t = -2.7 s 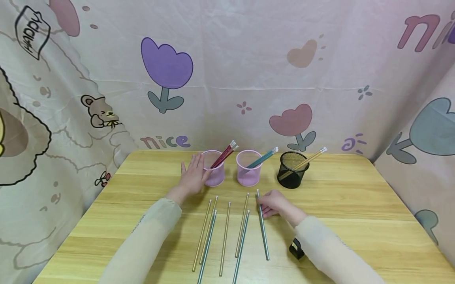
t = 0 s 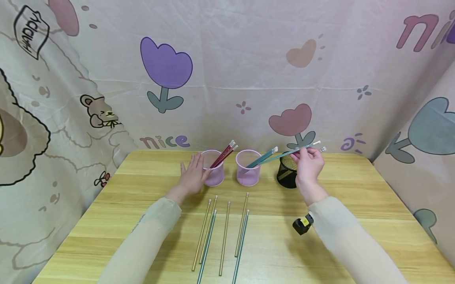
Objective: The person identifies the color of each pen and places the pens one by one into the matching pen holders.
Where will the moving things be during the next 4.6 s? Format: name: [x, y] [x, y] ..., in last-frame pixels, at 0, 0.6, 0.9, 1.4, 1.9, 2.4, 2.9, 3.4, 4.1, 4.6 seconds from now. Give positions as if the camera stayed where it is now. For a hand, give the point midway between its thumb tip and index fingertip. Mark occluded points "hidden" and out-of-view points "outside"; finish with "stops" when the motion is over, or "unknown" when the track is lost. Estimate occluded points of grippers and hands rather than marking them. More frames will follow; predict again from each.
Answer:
teal pencil: [289, 153] [276, 153] [271, 156] [264, 161] [259, 163] hidden hidden hidden hidden hidden
right hand: [299, 148] [283, 149] [278, 151] [269, 157] [274, 163] [304, 163] [295, 164] stops

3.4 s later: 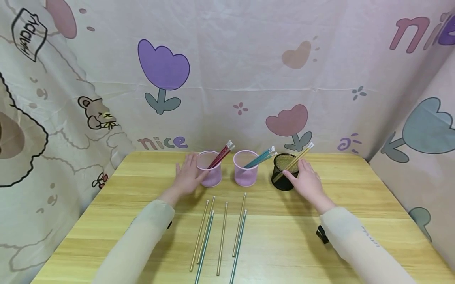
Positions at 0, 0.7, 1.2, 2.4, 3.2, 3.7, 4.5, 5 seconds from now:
gold pencil: [199, 235] [199, 235] [199, 235] [193, 226] [219, 206] [224, 194] [238, 168] [255, 151]
left hand: [196, 162] [192, 210] [196, 218] [196, 211] [213, 190] [214, 179] [228, 158] [246, 142]

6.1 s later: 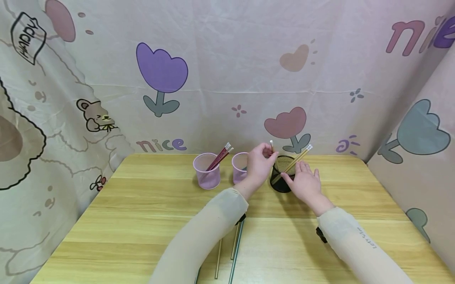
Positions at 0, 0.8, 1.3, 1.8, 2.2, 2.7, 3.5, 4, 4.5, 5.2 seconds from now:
gold pencil: [274, 160] [280, 173] stops
gold pencil: [204, 232] [204, 232] [204, 232] [204, 232] [204, 232] [202, 232] [194, 225] [197, 223] [206, 217] [224, 208]
left hand: [273, 152] [272, 153] [248, 172] [227, 193] [206, 204] [201, 212] [200, 209] [199, 205] [207, 197] [223, 184]

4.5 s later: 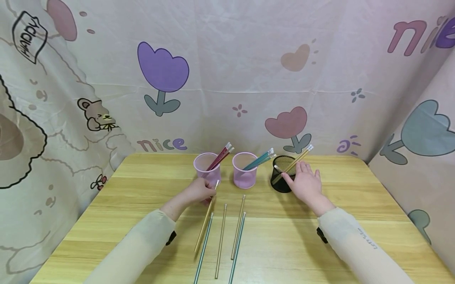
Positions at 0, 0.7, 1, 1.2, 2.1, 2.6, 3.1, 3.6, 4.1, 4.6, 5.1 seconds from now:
gold pencil: [207, 216] [225, 208] [234, 198] [241, 184] [265, 154] [270, 158] [276, 165] stops
left hand: [208, 197] [224, 184] [230, 176] [233, 167] [255, 144] [258, 149] [265, 157] [258, 158] [237, 177] [208, 204] [201, 229]

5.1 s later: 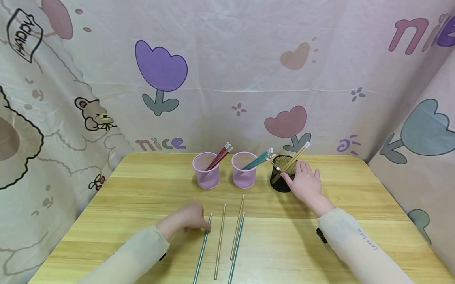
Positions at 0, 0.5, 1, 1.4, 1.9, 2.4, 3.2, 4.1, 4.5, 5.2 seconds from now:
teal pencil: [203, 249] [190, 245] [191, 244] [193, 239] [197, 230] [203, 221] [215, 195] [222, 152] [228, 150] [239, 159]
left hand: [200, 229] [196, 232] [197, 229] [199, 222] [200, 214] [202, 203] [209, 180] [213, 147] [217, 143] [231, 149]

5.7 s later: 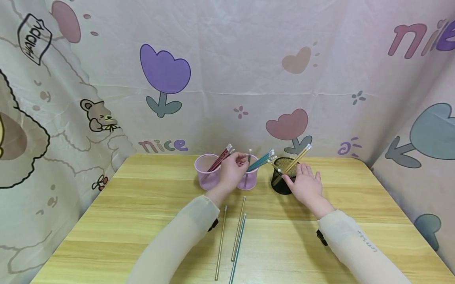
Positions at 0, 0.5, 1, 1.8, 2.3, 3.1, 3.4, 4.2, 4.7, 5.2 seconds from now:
teal pencil: [247, 168] [257, 164] hidden hidden hidden hidden hidden hidden hidden hidden
gold pencil: [221, 242] [221, 242] [221, 242] [213, 238] [211, 236] [215, 225] [217, 222] [220, 210] [227, 205] [234, 196]
left hand: [243, 160] [231, 174] [218, 209] [213, 225] [212, 224] [216, 212] [217, 206] [217, 195] [225, 190] [230, 183]

